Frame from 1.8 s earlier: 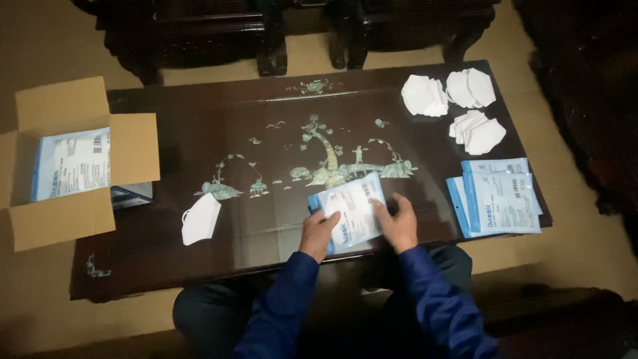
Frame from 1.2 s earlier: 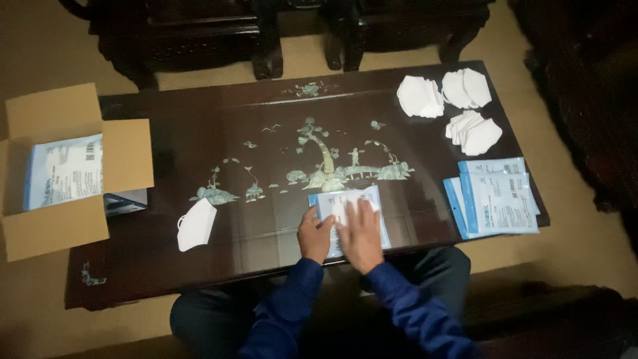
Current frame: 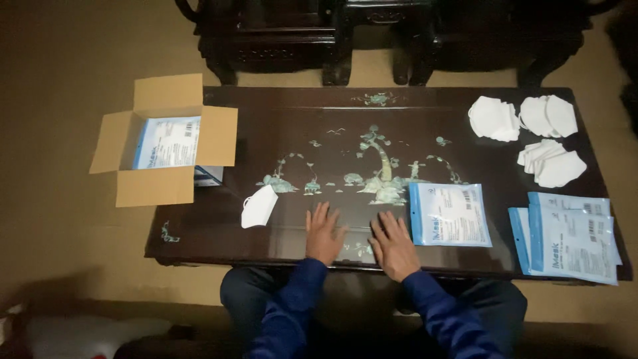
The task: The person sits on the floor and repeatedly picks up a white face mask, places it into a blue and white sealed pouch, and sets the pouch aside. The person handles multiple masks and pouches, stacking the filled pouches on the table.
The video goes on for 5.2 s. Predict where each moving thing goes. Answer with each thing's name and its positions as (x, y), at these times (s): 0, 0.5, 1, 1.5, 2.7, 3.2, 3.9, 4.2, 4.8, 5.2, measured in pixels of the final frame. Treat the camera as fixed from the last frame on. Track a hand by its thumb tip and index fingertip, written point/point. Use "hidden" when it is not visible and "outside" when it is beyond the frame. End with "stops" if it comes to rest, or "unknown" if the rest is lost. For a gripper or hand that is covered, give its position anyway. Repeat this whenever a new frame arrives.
blue and white mask pouch: (450, 214) (450, 214) (450, 214) (450, 214) (451, 214) (430, 220) (397, 229) (391, 227) (376, 214) (378, 223)
white face mask: (259, 206) (264, 207) (348, 225) (364, 211) (377, 227) (394, 231) hidden hidden hidden hidden
left hand: (346, 226)/(337, 211) (264, 216)/(243, 208) (335, 220)/(328, 216) (365, 226)/(358, 224) (379, 219)/(375, 219) (395, 227)/(393, 227) (385, 228)/(378, 223) (377, 224)/(370, 231) (372, 226)/(368, 204) (373, 230)/(363, 208)
right hand: (371, 239)/(371, 220) (373, 238)/(374, 221) (374, 223)/(373, 203) (370, 222)/(370, 225) (424, 221)/(430, 217) (414, 230)/(418, 226) (423, 231)/(439, 224) (404, 227)/(411, 222) (376, 230)/(381, 210) (386, 218)/(395, 212)

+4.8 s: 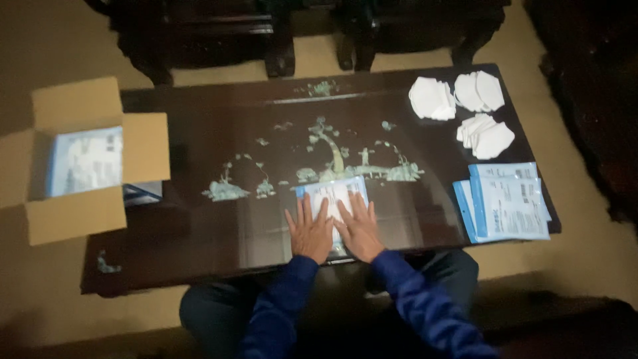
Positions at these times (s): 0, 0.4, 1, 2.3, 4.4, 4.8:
blue and white mask pouch: (334, 206) (337, 215) (298, 201) (109, 166) hidden hidden
left hand: (331, 219)/(324, 198) (333, 223)/(320, 202) (282, 210)/(267, 201) (139, 168)/(119, 148) unknown
right hand: (336, 223)/(338, 202) (344, 208)/(353, 200) (354, 211)/(370, 194) (353, 212)/(367, 193) (381, 199)/(384, 187) (454, 106)/(482, 97)

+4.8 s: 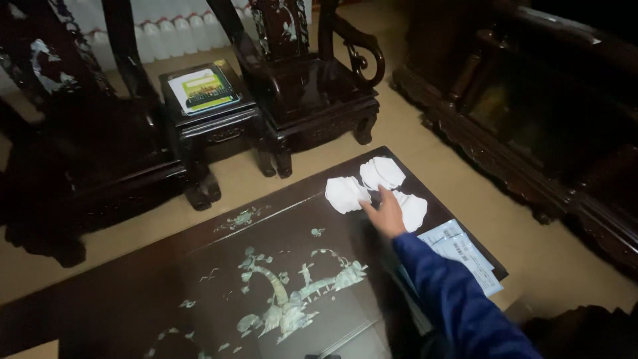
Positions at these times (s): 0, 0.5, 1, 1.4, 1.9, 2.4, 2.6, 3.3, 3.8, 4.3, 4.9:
stack of white face masks: (346, 194) (340, 192) (319, 226) (265, 351) outside outside outside outside stops
white face mask: hidden hidden hidden hidden hidden hidden hidden outside (270, 351) outside outside
right hand: (361, 204)/(380, 187) (336, 195)/(354, 177) (319, 234)/(324, 222) (267, 350)/(264, 345) (305, 357)/(313, 326) (304, 357)/(312, 325) (304, 356)/(312, 326) (305, 348)/(313, 321) outside outside (408, 297)/(420, 290)

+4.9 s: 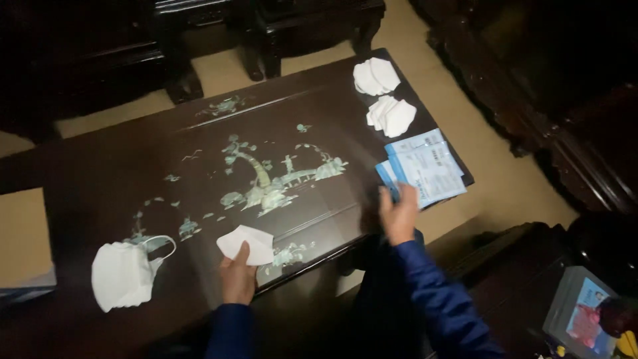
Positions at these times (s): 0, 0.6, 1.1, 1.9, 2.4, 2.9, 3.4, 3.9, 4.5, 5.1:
white face mask: (246, 244) (248, 247) (232, 268) (274, 236) hidden hidden hidden hidden hidden hidden
blue and white mask pouch: (429, 174) (428, 173) (294, 212) (304, 208) (285, 227) (286, 221) (283, 221) (320, 201) stops
left hand: (245, 245)/(242, 237) (246, 246)/(246, 241) (230, 263)/(229, 258) (274, 234)/(274, 237) (272, 227)/(274, 231) (279, 223)/(274, 225) (276, 229)/(261, 208) (167, 249)/(152, 233) (106, 296)/(62, 311) (130, 279)/(117, 282)
right hand: (384, 189)/(396, 184) (419, 191)/(424, 176) (272, 252)/(280, 240) (286, 237)/(289, 233) (286, 242)/(289, 240) (322, 215)/(324, 203) (286, 233)/(280, 214) (320, 210)/(318, 193) (324, 209)/(322, 193) (317, 212)/(324, 187)

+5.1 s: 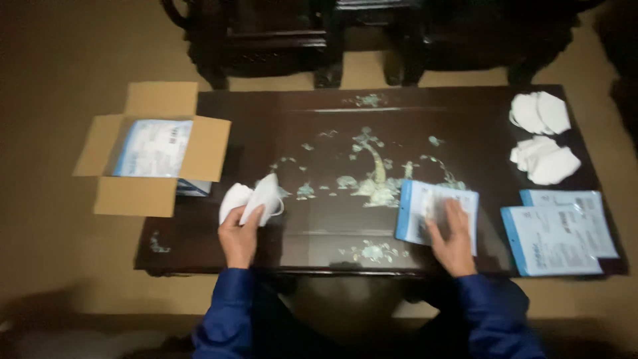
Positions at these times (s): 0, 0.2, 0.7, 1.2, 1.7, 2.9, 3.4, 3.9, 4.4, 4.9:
blue and white mask pouch: (437, 216) (437, 216) (437, 216) (437, 216) (437, 216) (423, 215) (419, 218) (403, 229) (396, 234) (401, 230)
white face mask: (262, 199) (331, 218) (350, 214) (350, 236) (343, 228) (382, 230) (388, 224) hidden hidden hidden
left hand: (261, 209)/(252, 207) (323, 217)/(318, 212) (348, 225)/(345, 224) (339, 232)/(342, 227) (345, 221)/(343, 219) (382, 227)/(381, 228) (393, 228)/(391, 227) (391, 219)/(394, 222) (379, 231)/(374, 230) (385, 227)/(383, 224)
right hand: (429, 223)/(446, 203) (387, 217)/(381, 214) (355, 224)/(356, 225) (363, 227)/(361, 217) (393, 210)/(401, 210) (406, 230)/(409, 226) (400, 230)/(401, 231) (378, 247)/(380, 245) (423, 227)/(420, 229) (388, 235)/(397, 216)

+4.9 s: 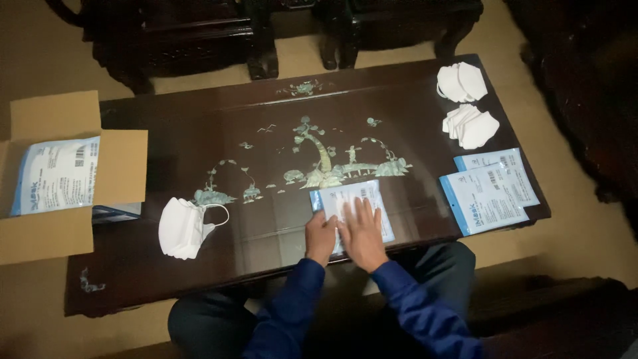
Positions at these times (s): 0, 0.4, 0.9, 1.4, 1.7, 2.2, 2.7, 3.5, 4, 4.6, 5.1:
blue and white mask pouch: (351, 215) (363, 209) (392, 194) (393, 193) (393, 193) (393, 193) (393, 193) (393, 193) (394, 191) (371, 202) (366, 208)
white face mask: hidden hidden hidden hidden hidden (273, 214) (308, 202) (305, 224) (306, 228) (338, 219) (337, 214)
left hand: (336, 215)/(334, 212) (304, 223)/(290, 208) (304, 224)/(290, 209) (187, 223)/(179, 222) (179, 230)/(154, 233) (263, 219)/(256, 215) (305, 217)/(301, 216) (287, 216)/(301, 211) (302, 221)/(306, 222) (337, 214)/(337, 217) (335, 211)/(339, 215)
right hand: (339, 223)/(346, 203) (351, 217)/(360, 195) (375, 204)/(391, 181) (324, 236)/(323, 218) (324, 235)/(323, 218) (322, 204)/(319, 192) (314, 212)/(316, 214) (312, 222)/(319, 218) (367, 200)/(376, 193) (359, 220)/(359, 212) (347, 224)/(351, 224)

